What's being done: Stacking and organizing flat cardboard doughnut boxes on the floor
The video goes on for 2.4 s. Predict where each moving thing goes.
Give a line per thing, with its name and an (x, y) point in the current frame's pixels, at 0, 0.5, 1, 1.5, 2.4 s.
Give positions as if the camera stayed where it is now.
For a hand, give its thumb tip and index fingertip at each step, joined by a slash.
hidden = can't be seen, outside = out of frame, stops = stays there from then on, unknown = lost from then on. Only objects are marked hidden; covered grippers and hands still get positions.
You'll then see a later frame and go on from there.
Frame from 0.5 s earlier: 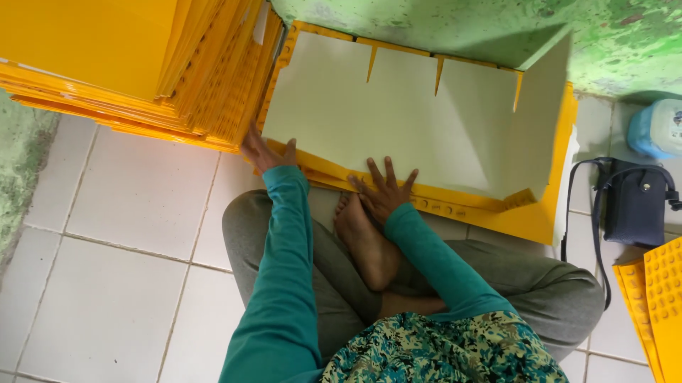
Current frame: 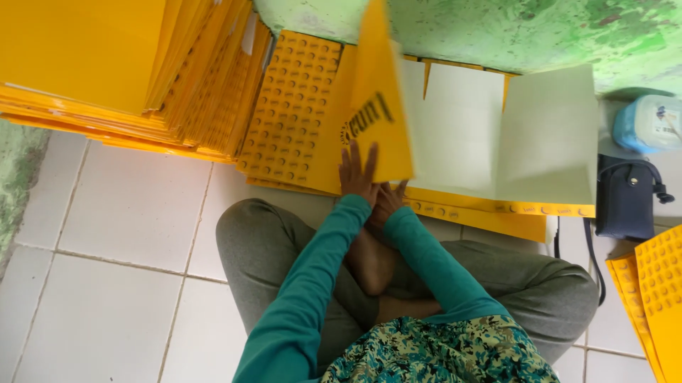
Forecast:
left hand: (381, 180)/(372, 145) (396, 194)/(387, 160) (398, 197)/(387, 163) (399, 196)/(391, 163) (403, 201)/(412, 185)
right hand: (359, 202)/(356, 182) (452, 228)/(451, 206) (548, 195)/(591, 186) (441, 201)/(428, 186) (440, 207)/(429, 188)

